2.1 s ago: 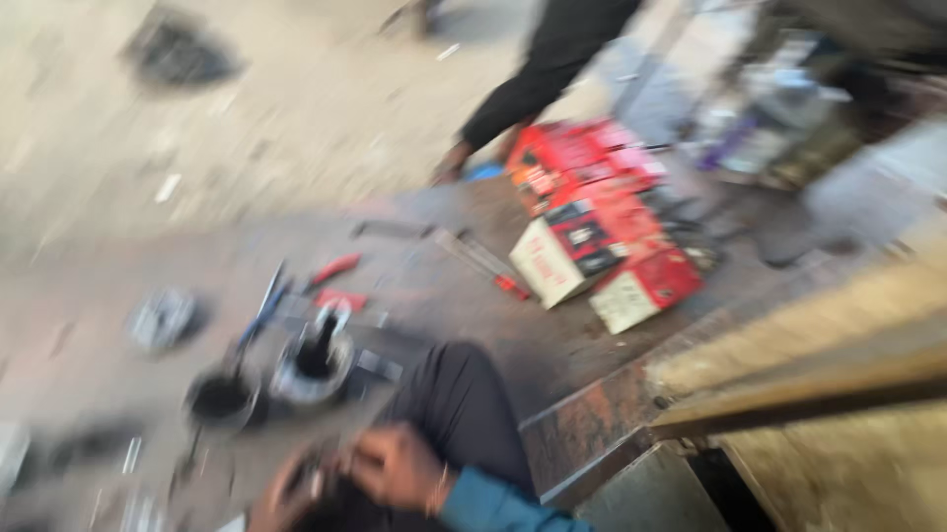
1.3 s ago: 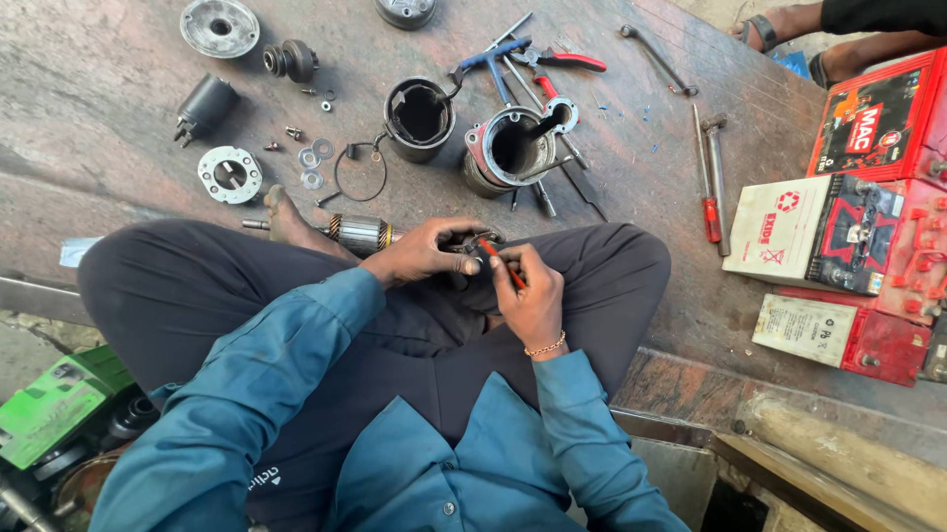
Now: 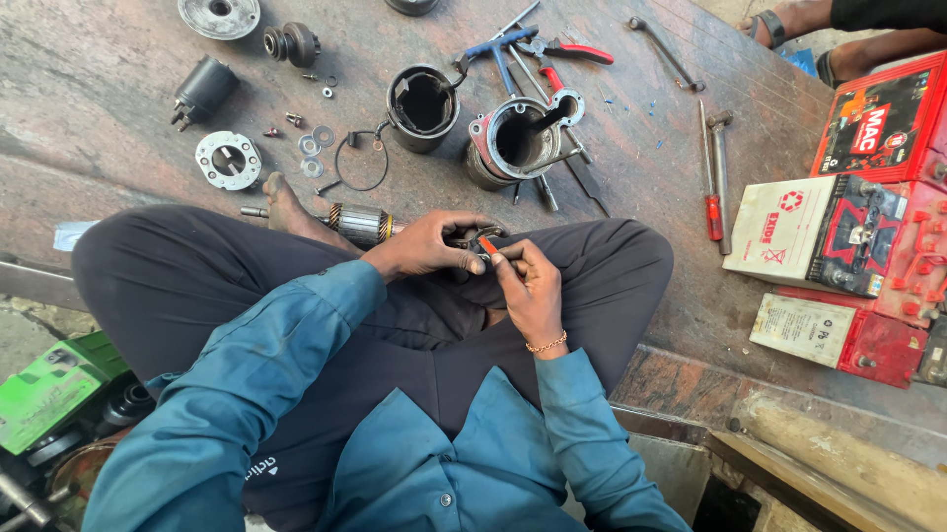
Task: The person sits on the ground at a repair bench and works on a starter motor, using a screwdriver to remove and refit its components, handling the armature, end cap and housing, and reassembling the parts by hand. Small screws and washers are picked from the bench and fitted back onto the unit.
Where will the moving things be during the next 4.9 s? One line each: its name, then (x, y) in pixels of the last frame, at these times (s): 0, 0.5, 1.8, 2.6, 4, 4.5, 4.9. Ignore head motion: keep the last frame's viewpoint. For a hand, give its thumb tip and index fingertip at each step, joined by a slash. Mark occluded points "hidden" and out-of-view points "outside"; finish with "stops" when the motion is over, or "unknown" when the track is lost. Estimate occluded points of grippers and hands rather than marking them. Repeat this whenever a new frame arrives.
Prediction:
metal fork lever with plunger: (475, 242) (468, 247) (456, 254) (444, 260) (420, 250) (397, 233) (385, 222)
thin red blade tool: (491, 251) (485, 257) hidden (466, 284) (445, 269) (423, 245) (407, 235)
left hand: (478, 274)/(495, 226) (472, 281)/(489, 234) (464, 283)/(481, 230) (449, 290)/(459, 240) (428, 279)/(431, 238) (404, 263)/(405, 226) (391, 253)/(401, 212)
right hand: (497, 258)/(498, 262) (490, 264)/(492, 271) (470, 277)/(480, 281) (458, 276)/(467, 286) (438, 268)/(444, 277) (421, 250)/(424, 257) (408, 249)/(416, 257)

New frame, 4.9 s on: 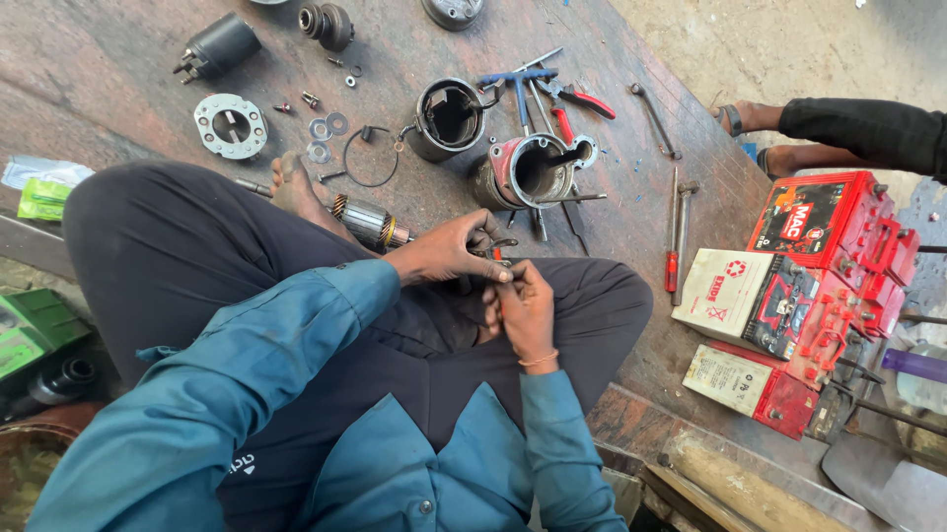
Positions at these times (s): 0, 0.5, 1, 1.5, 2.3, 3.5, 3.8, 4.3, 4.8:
metal fork lever with plunger: (494, 250) (532, 260) (544, 271) (540, 271) (554, 279) (558, 272) (551, 267) (542, 270) (539, 273)
thin red blade tool: (500, 263) (545, 285) (556, 293) (542, 286) (560, 288) (571, 282) (567, 282) (560, 282) hidden
left hand: (504, 280)/(502, 243) (538, 289)/(535, 254) (546, 306)/(547, 260) (543, 304)/(552, 259) (551, 315)/(565, 267) (554, 309)/(566, 263) (550, 303)/(561, 258) (544, 307)/(552, 262) (542, 309)/(549, 264)
right hand: (499, 275)/(504, 284) (551, 278)/(548, 290) (560, 287)/(559, 296) (546, 292)/(547, 299) (561, 291)/(564, 299) (573, 288)/(573, 293) (574, 279)/(579, 280) (562, 284)/(564, 287) (561, 290)/(564, 290)

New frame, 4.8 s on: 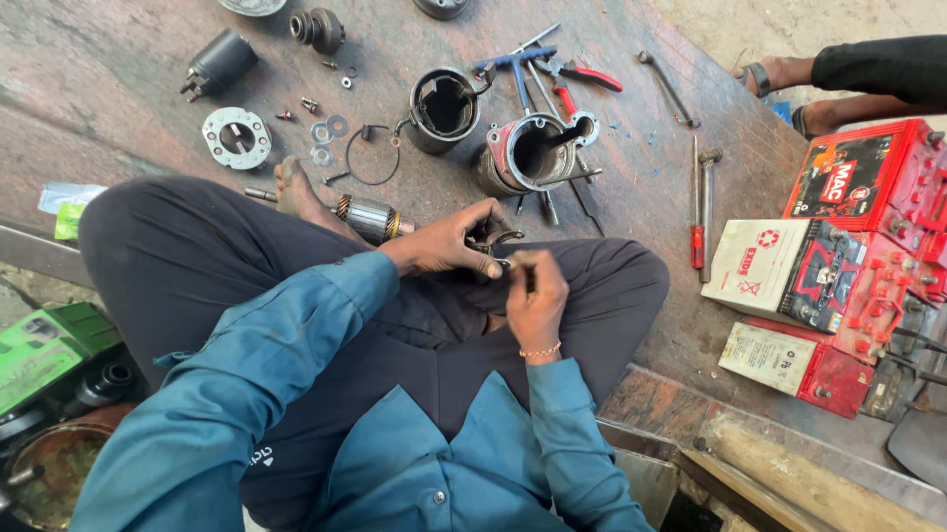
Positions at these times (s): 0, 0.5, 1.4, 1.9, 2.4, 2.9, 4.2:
metal fork lever with plunger: (496, 244) (489, 248) (485, 248) (481, 248) (490, 251) (522, 266) (608, 204)
thin red blade tool: hidden hidden (499, 257) (492, 261) (497, 262) (527, 276) (586, 245)
left hand: (499, 281)/(507, 235) (492, 289)/(507, 239) (487, 287)/(501, 237) (484, 287)/(499, 238) (489, 287)/(508, 239) (511, 306)/(544, 256) (589, 245)/(627, 195)
right hand: (518, 260)/(521, 259) (509, 274)/(514, 273) (502, 271)/(510, 272) (499, 274)/(500, 277) (501, 273)/(501, 280) (535, 281)/(531, 284) (600, 246)/(590, 253)

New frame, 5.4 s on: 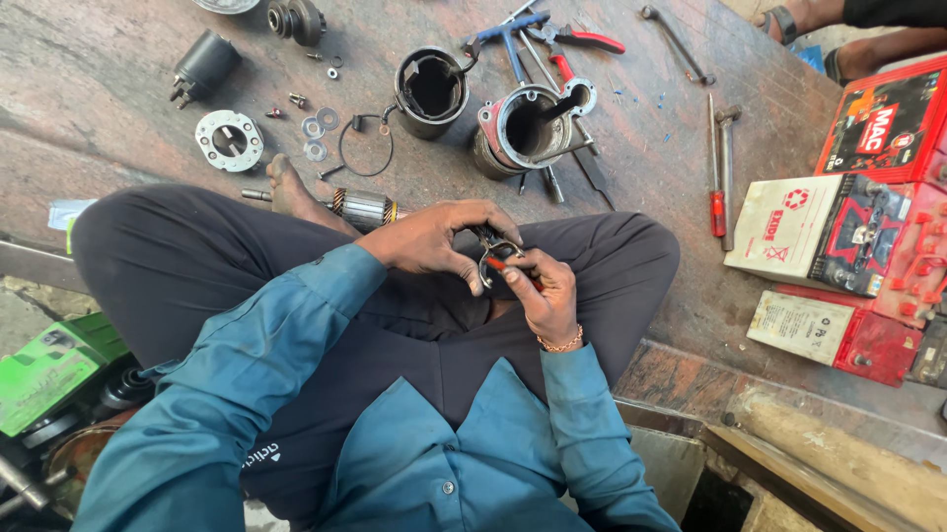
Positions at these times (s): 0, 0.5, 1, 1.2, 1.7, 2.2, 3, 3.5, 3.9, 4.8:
metal fork lever with plunger: (494, 251) (495, 250) (495, 247) (495, 246) (498, 241) (471, 235) (477, 241) (486, 242) (478, 227) (322, 120)
thin red blade tool: (499, 266) (493, 270) (492, 263) (487, 260) (485, 260) (667, 288) (706, 423) (692, 434) (701, 206) (499, 169)
left hand: (473, 298)/(512, 241) (462, 307)/(504, 247) (461, 301)/(502, 242) (457, 297)/(496, 237) (456, 292)/(491, 232) (454, 287)/(484, 223) (401, 350)/(428, 274) (408, 368)/(435, 298) (404, 354)/(429, 294) (361, 15)/(320, 6)
right hand: (508, 270)/(508, 267) (502, 278)/(502, 278) (504, 270)/(500, 274) (499, 268)/(496, 270) (498, 267)/(493, 270) (665, 306)/(667, 294) (693, 414)/(697, 409) (689, 412)/(700, 403) (698, 233)/(709, 237) (505, 177)/(511, 183)

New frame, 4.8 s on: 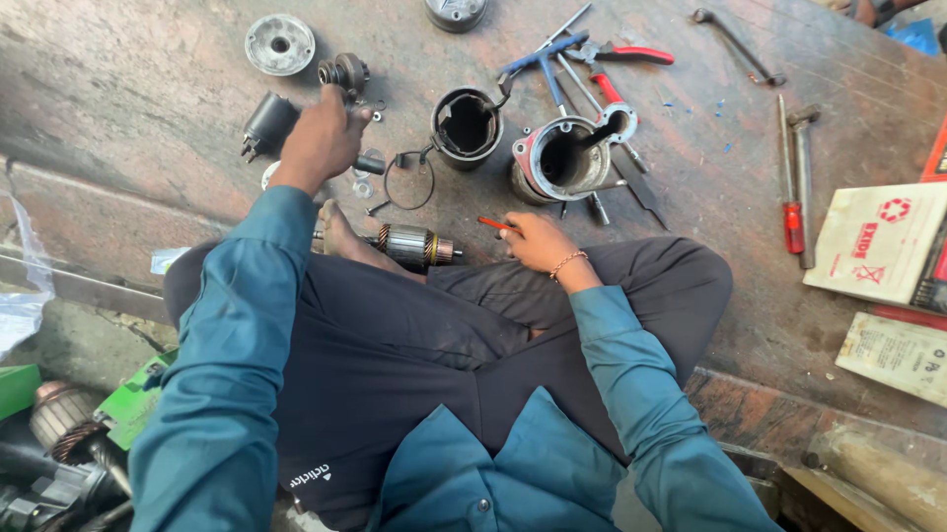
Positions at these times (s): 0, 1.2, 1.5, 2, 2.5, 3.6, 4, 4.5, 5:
metal fork lever with plunger: (364, 160) (426, 53) stops
thin red blade tool: (496, 225) (520, 258) (523, 310) (606, 385) (749, 516) (724, 246) (719, 188) (720, 152) (720, 152)
starter motor armature: (407, 244) (407, 244) (407, 244) (407, 244) (407, 244) (388, 321) (408, 275) (417, 267) (417, 258)
left hand: (368, 113)/(337, 108) (430, 260)/(429, 237) (533, 426)/(519, 394) outside outside (366, 358)/(357, 325) (408, 312)/(419, 255) (422, 271)/(429, 240) (419, 290)/(421, 242)
right hand: (501, 232)/(508, 235) (540, 292)/(537, 284) (521, 380)/(528, 352) outside/(564, 514) outside (768, 367)/(757, 355) (680, 217)/(694, 197) (608, 181)/(618, 179) (674, 209)/(685, 192)

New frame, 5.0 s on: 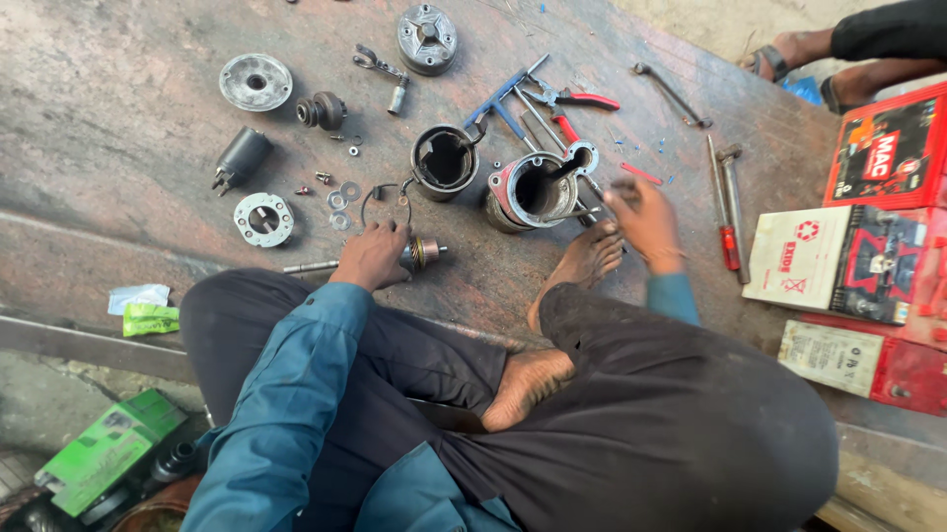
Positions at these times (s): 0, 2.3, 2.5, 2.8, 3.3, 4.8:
starter motor armature: (394, 257) (392, 235) (392, 235) (392, 235) (386, 229) hidden
round metal end plate: (256, 81) hidden hidden (288, 136) (229, 75) (405, 242)
right hand: (606, 196)/(614, 184) (495, 288)/(492, 276) (464, 288)/(459, 276) (406, 275)/(397, 247) (368, 238)/(347, 191) (436, 289)/(409, 259)

